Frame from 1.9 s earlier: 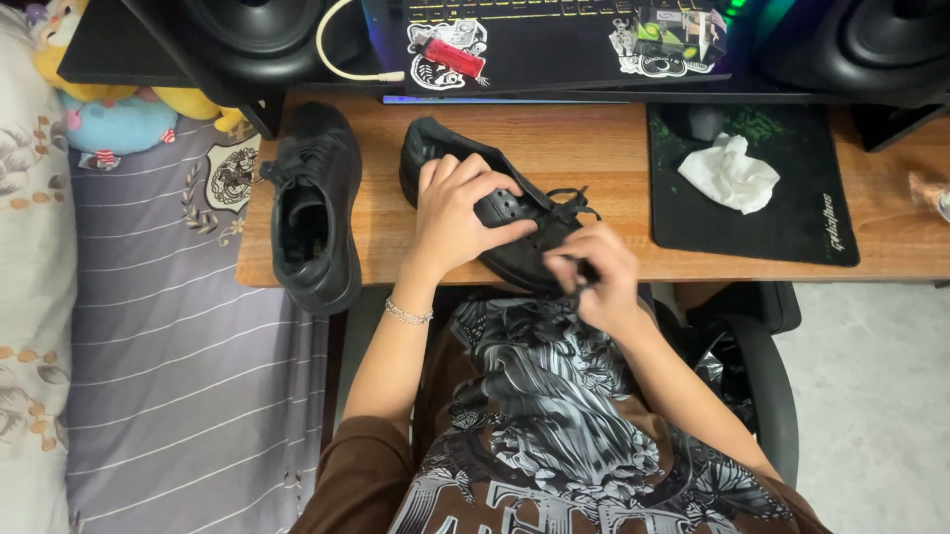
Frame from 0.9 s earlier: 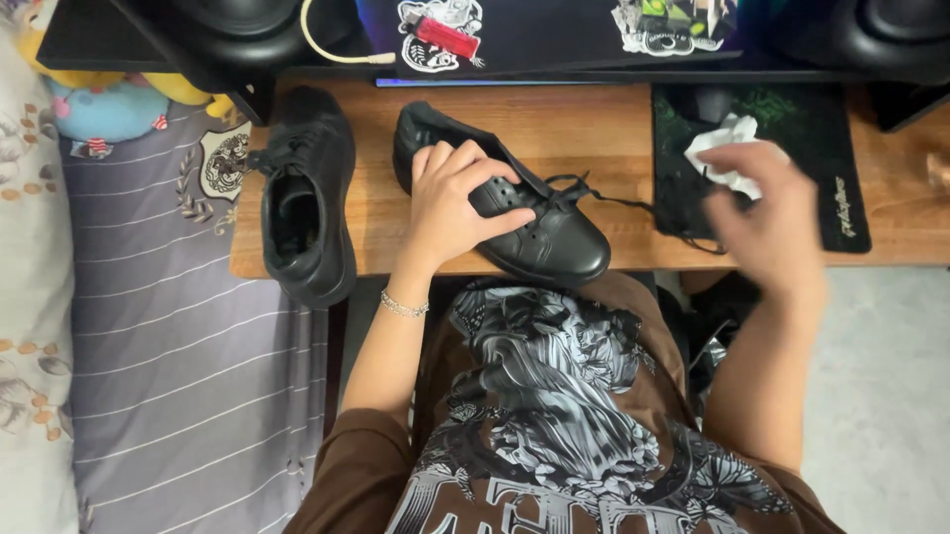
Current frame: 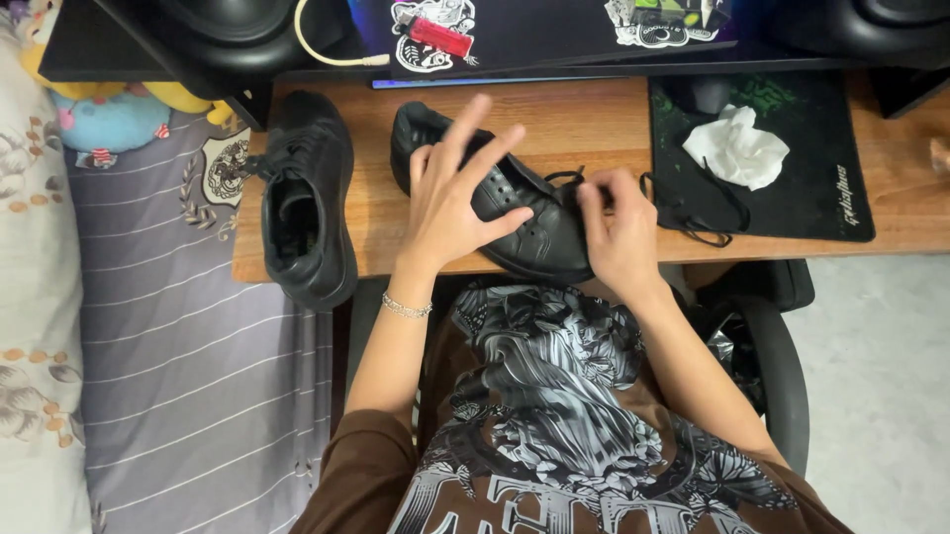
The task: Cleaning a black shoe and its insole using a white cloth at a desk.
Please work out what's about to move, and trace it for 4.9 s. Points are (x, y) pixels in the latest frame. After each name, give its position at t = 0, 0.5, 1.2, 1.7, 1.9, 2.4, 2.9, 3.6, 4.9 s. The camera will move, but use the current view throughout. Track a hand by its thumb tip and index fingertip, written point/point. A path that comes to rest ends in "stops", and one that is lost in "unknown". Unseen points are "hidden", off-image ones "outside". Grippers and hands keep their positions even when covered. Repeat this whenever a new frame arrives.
black leather shoe: (502, 194) (499, 196) (499, 197) (502, 198) (501, 198) (502, 195) (501, 196) (494, 197) (468, 190)
black shoelace: (675, 215) (614, 183) (605, 183) (650, 154) (689, 234) (682, 225) (665, 197) (590, 138) (590, 138)
white cloth: (735, 147) (735, 147) (735, 147) (735, 147) (735, 147) (735, 147) (735, 147) (735, 147) (472, 208)
left hand: (534, 211)/(522, 128) (531, 216)/(521, 155) (530, 217)/(521, 156) (531, 207)/(519, 161) (531, 208)/(519, 161) (531, 207)/(519, 161) (532, 216)/(522, 157) (463, 165)/(466, 166) (446, 175)/(465, 186)
right hand: (585, 185)/(587, 187) (681, 159)/(662, 162) (615, 197)/(608, 160) (709, 132)/(703, 142) (812, 132)/(804, 147) (678, 255)/(675, 206) (665, 203)/(645, 188) (687, 161)/(701, 114) (516, 229)/(510, 214)

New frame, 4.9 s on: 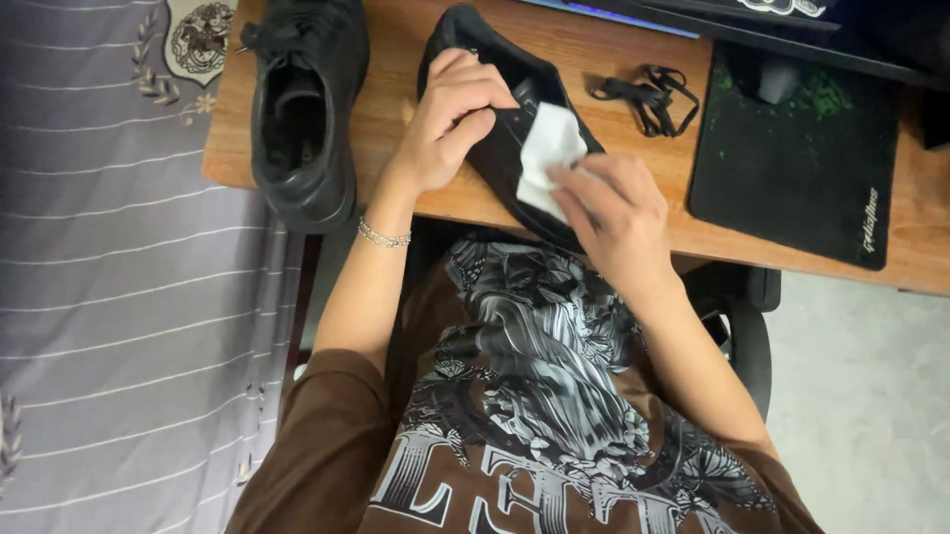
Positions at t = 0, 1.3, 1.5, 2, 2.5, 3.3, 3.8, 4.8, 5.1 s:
black leather shoe: (512, 131) (511, 140) (520, 134) (547, 148) (529, 142) (545, 141) (552, 151) stops
white cloth: (551, 156) (537, 138) (539, 180) (593, 101) (591, 149) (621, 172) (631, 103) (608, 105) (607, 135)
left hand: (493, 107)/(510, 125) (501, 119)/(509, 119) (502, 114)/(527, 113) (547, 136)/(523, 108) (522, 111)/(502, 122) (552, 107)/(559, 99) (591, 75)/(568, 68) (558, 76)/(555, 66) (583, 105)/(574, 74)
right hand: (557, 187)/(556, 170) (540, 171)/(532, 136) (551, 204)/(538, 184) (599, 103)/(584, 81) (587, 184)/(578, 154) (616, 192)/(612, 174) (593, 111)/(592, 103) (552, 94)/(596, 125) (576, 171)/(605, 168)

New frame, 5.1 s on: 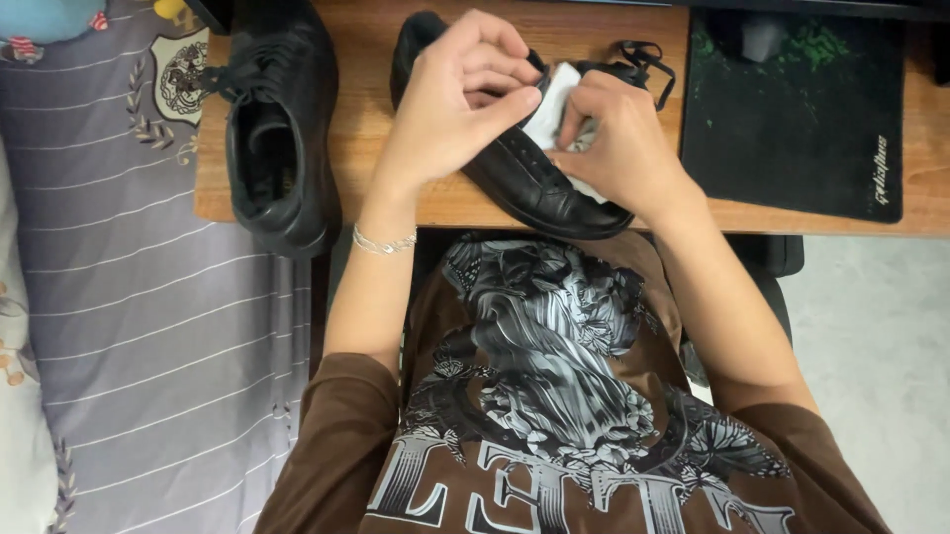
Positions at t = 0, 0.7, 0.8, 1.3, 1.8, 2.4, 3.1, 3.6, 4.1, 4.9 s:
black leather shoe: (508, 141) (506, 134) (507, 135) (512, 133) (514, 132) (514, 135) (527, 136) (532, 141) (526, 160) (500, 163)
white cloth: (557, 119) (559, 101) (545, 94) (575, 100) (550, 90) (572, 133) (695, 141) (704, 160) (711, 163) (448, 82)
black and yellow insole: hidden hidden hidden hidden hidden hidden hidden (477, 117) (508, 189) (509, 192)
left hand: (534, 90)/(519, 61) (488, 59)/(473, 82) (504, 65)/(465, 116) (534, 74)/(506, 63) (521, 53)/(498, 42) (534, 75)/(508, 54) (533, 110)/(584, 116) (553, 93)/(566, 111) (558, 58)/(572, 65) (455, 4)/(455, 10)
right hand: (548, 155)/(575, 148) (570, 119)/(582, 111) (559, 109)/(573, 95) (585, 107)/(596, 107) (546, 88)/(560, 89) (556, 143)/(574, 132) (708, 113)/(710, 132) (734, 125)/(712, 140) (746, 126)/(720, 140) (478, 75)/(479, 81)

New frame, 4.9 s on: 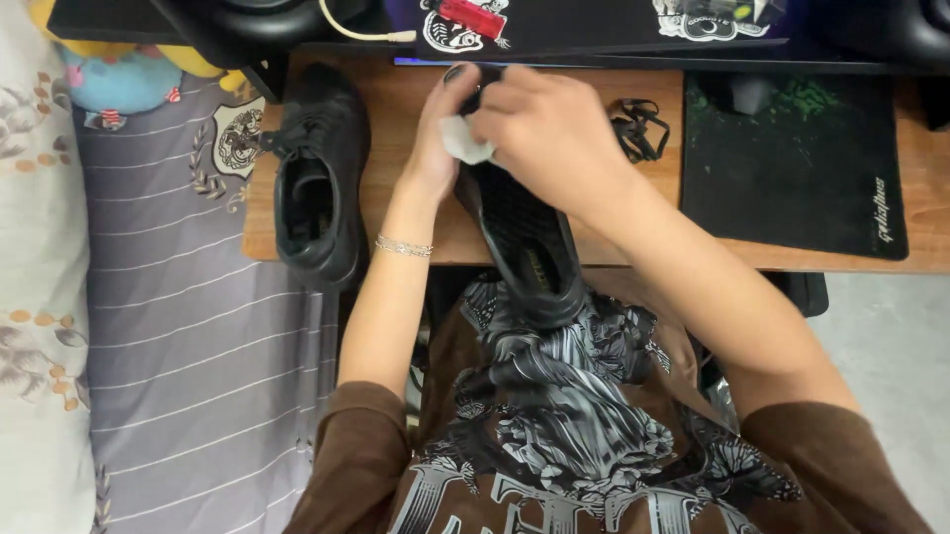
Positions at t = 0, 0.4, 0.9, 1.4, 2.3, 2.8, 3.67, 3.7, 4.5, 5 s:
black leather shoe: (514, 208) (506, 204) (519, 193) (521, 193) (504, 193) (514, 199) (518, 197) (517, 198) (508, 189) (521, 178)
white cloth: (466, 139) (576, 135) (486, 90) (495, 140) (477, 125) (466, 116) (469, 96) (467, 102) (711, 169) (687, 262)
black and yellow insole: (522, 234) (527, 252) (530, 213) (531, 218) (523, 254) (528, 226) (528, 222) (528, 226) (520, 212) (518, 162)
left hand: (473, 74)/(473, 79) (442, 60)/(501, 70) (448, 69)/(464, 59) (451, 64)/(473, 53) (439, 56)/(518, 61) (439, 57)/(503, 58) (439, 70)/(495, 53) (438, 70)/(496, 58) (472, 68)/(477, 44) (564, 258)/(565, 251)
right hand: (493, 133)/(493, 138) (497, 134)/(497, 144) (508, 82)/(503, 77) (529, 140)/(492, 136) (505, 137)/(494, 151) (488, 69)/(468, 80) (481, 93)/(486, 97) (476, 105)/(485, 110) (723, 185)/(730, 154) (688, 287)/(697, 233)

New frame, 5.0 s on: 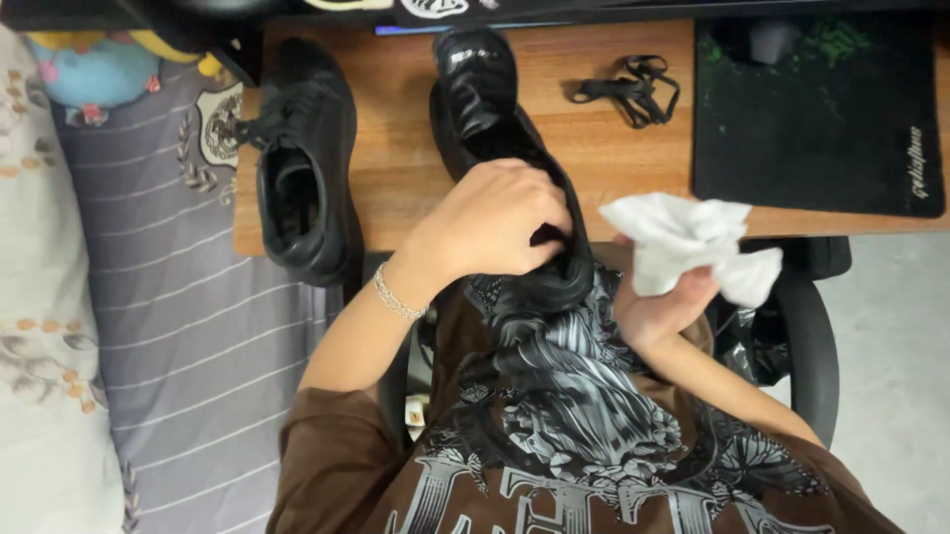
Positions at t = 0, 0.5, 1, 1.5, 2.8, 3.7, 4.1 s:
black leather shoe: (509, 163) (507, 165) (492, 174) (486, 172) stops
white cloth: (690, 242) (614, 265) (569, 301) (571, 245) (613, 196) (645, 177) (648, 198)
black and yellow insole: (505, 145) (509, 153) (482, 158) (477, 153) (506, 187) (520, 201) (519, 207)
left hand: (558, 246)/(559, 239) (528, 269)/(547, 221) (501, 262)/(546, 224) (507, 255)/(546, 199) (487, 215)/(527, 161) (486, 203)/(530, 161) (489, 197)/(522, 179)
right hand: (692, 269)/(701, 210) (587, 228)/(609, 215) (553, 279)/(555, 274) (565, 246)/(559, 232) (611, 244)/(574, 239) (649, 205)/(575, 212) (643, 237)/(574, 224)

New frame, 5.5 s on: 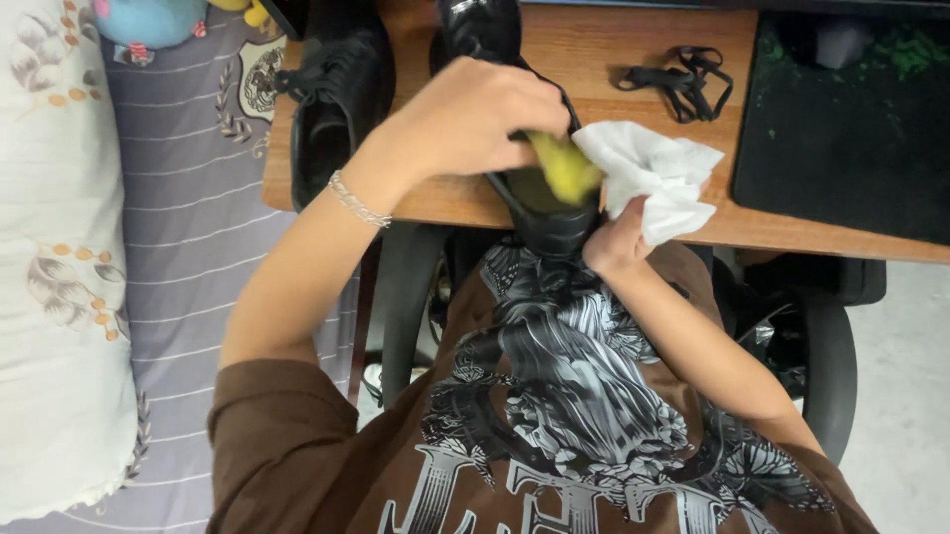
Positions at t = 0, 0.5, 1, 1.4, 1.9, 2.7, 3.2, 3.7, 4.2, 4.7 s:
black leather shoe: (520, 141) (510, 151) (485, 110) stops
white cloth: (653, 174) (623, 134) (796, 174) (840, 165) (723, 181) (708, 136) (692, 145) (677, 153) (627, 195) (567, 240)
black and yellow insole: (561, 163) (412, 36) (648, 243) (734, 180) (656, 184) (640, 213) (630, 214) (621, 200) (600, 184) (566, 175)
left hand: (537, 137)/(555, 131) outside (680, 381)/(696, 385) (621, 260)/(676, 236) (645, 190)/(666, 144) (616, 177)/(671, 171) (578, 163)/(649, 158) (569, 146)/(649, 142) (543, 133)/(631, 118) (504, 124)/(582, 98)
right hand: (647, 187)/(618, 177) (627, 159)/(654, 125) (824, 170)/(767, 118) (873, 169)/(835, 110) (724, 187)/(744, 152) (668, 185)/(664, 159) (663, 172)/(667, 154) (657, 173)/(656, 164) (618, 215)/(609, 207) (568, 267)/(556, 262)

